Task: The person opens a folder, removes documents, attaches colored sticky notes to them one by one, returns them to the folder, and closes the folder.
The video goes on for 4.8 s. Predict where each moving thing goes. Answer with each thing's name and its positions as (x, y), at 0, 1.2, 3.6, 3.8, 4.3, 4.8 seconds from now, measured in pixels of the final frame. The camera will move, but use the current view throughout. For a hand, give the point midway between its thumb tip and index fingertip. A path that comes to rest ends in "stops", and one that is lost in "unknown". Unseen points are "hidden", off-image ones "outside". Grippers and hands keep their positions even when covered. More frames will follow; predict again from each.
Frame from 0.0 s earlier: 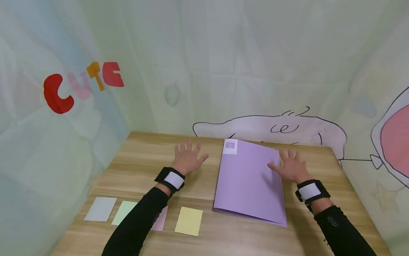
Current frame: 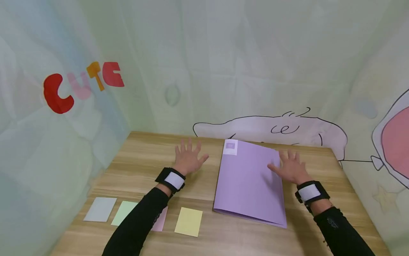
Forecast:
purple folder: (250, 181) (250, 181) (250, 176) (249, 175) (233, 177) (225, 177)

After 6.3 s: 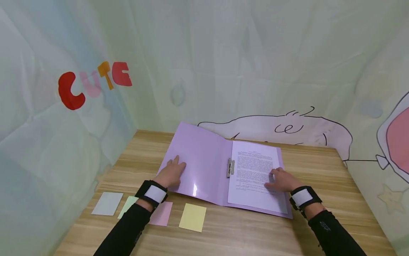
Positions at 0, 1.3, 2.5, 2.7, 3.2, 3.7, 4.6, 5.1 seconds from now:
left hand: (174, 172) (222, 166) (220, 173) (221, 173) (225, 163) (226, 160) (225, 152) (224, 157)

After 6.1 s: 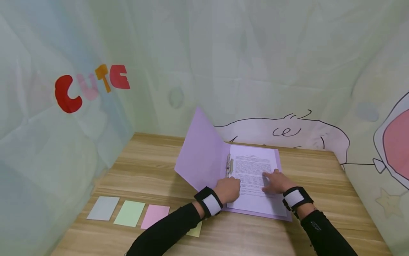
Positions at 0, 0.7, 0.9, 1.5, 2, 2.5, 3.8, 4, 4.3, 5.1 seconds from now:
purple folder: (224, 173) (224, 173) (224, 173) (223, 175) (223, 174) (221, 173) (187, 166) (180, 166) (170, 163) (148, 161)
left hand: (228, 187) (207, 215) (196, 209) (204, 189) (199, 184) (195, 180) (156, 172) (149, 171) (139, 171) (114, 168)

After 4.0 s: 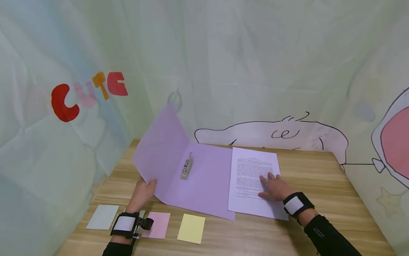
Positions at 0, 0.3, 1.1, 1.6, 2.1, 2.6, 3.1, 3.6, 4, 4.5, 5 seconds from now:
purple folder: (180, 171) (170, 169) (147, 167) (138, 166) (134, 167) stops
yellow sticky note pad: (191, 228) (191, 228) (191, 228) (191, 228) (191, 228) (191, 228) (191, 228) (191, 228) (191, 228) (194, 230) (202, 220)
left hand: (148, 178) (138, 178) (113, 175) (103, 177) (98, 177) (93, 188) (92, 191) (111, 199) (177, 209) (191, 224) (199, 207)

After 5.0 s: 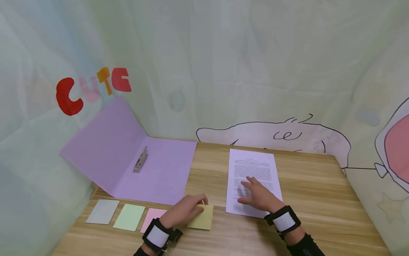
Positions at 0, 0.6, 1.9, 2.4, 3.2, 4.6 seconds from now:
yellow sticky note pad: (201, 217) (227, 180) (245, 170) (247, 172) (242, 176) (245, 181)
left hand: (198, 205) (221, 169) (236, 172) (236, 171) (228, 168) (222, 170)
right hand: (231, 190) (224, 180) (238, 171) (238, 172) (236, 176) (243, 182)

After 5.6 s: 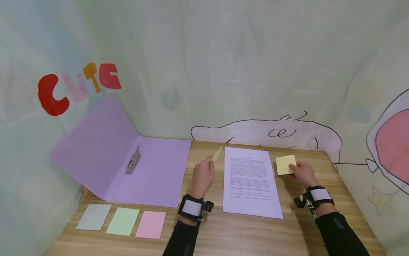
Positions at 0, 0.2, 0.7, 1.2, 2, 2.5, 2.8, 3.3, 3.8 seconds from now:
single yellow sticky note: (217, 154) (219, 156) (222, 164) (237, 170) (239, 171) (237, 165) stops
left hand: (206, 158) (208, 159) (213, 164) (223, 170) (227, 172) (227, 169) (227, 171) (228, 172) (227, 174)
right hand: (281, 166) (284, 167) (289, 173) (263, 164) (232, 169) (232, 158) stops

